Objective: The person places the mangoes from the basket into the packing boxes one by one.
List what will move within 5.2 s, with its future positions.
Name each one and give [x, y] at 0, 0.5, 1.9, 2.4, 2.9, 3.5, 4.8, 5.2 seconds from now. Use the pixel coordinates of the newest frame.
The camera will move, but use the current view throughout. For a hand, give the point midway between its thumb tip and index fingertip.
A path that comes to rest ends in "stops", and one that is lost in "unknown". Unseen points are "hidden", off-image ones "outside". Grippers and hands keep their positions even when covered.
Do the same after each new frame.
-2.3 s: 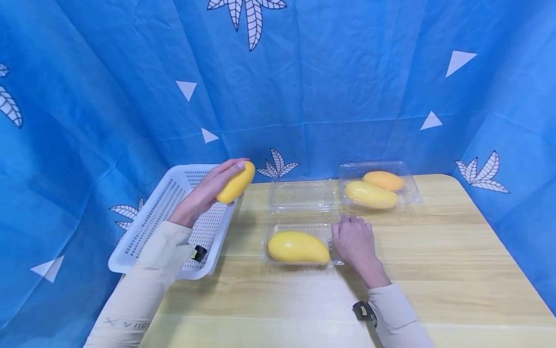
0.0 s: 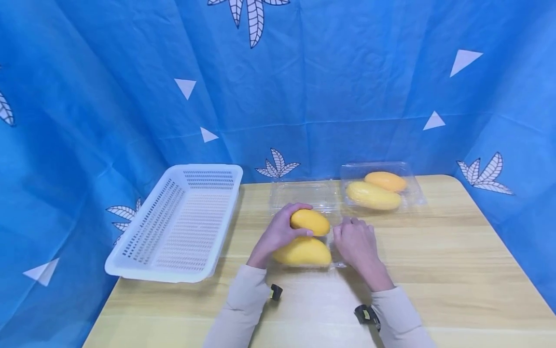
left hand: [309, 220] [309, 222] [294, 218] [261, 198] [261, 202] [268, 202] [266, 202] [267, 213]
right hand: [339, 231] [338, 231] [339, 231] [339, 230] [339, 231] [341, 231] [340, 231] [336, 220]

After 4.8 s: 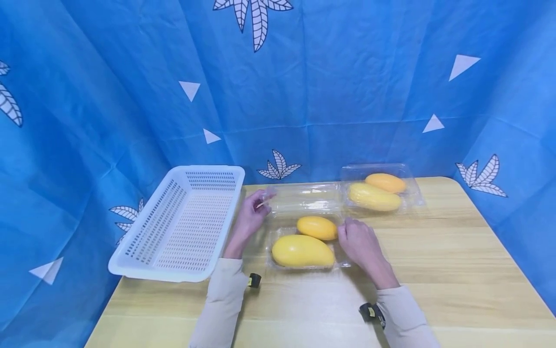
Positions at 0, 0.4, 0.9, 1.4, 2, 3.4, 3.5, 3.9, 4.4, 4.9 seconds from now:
left hand: [269, 202] [270, 213] [270, 222] [270, 224] [268, 229] [308, 263] [319, 277] [341, 298] [344, 279] [342, 267]
right hand: [341, 231] [337, 220] [338, 224] [349, 228] [348, 242] [347, 266] stops

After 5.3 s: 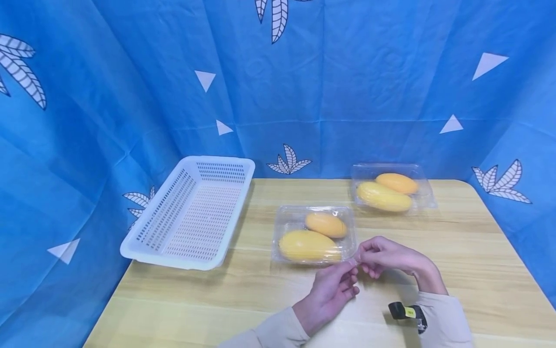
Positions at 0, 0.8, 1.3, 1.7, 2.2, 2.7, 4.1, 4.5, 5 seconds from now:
clear plastic clamshell box: [315, 236] [314, 234] [315, 234] [316, 231] [319, 222] [321, 216] [321, 213] stops
left hand: [353, 264] [353, 264] [353, 263] [336, 264] [307, 258] [281, 240] [279, 224] stops
right hand: [356, 265] [355, 264] [356, 261] [356, 257] [359, 248] [360, 239] [356, 245] [336, 255] [301, 258]

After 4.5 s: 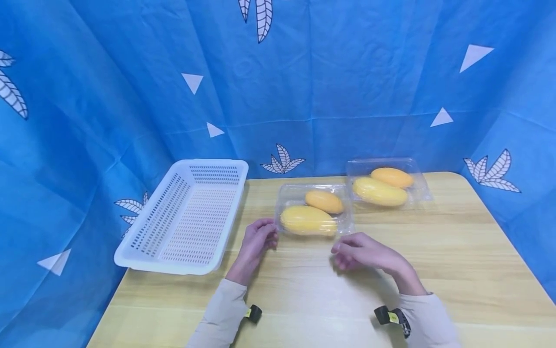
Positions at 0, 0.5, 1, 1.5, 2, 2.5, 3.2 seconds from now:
right hand: [332, 253] [298, 258] [286, 244] [279, 236] [274, 234] stops

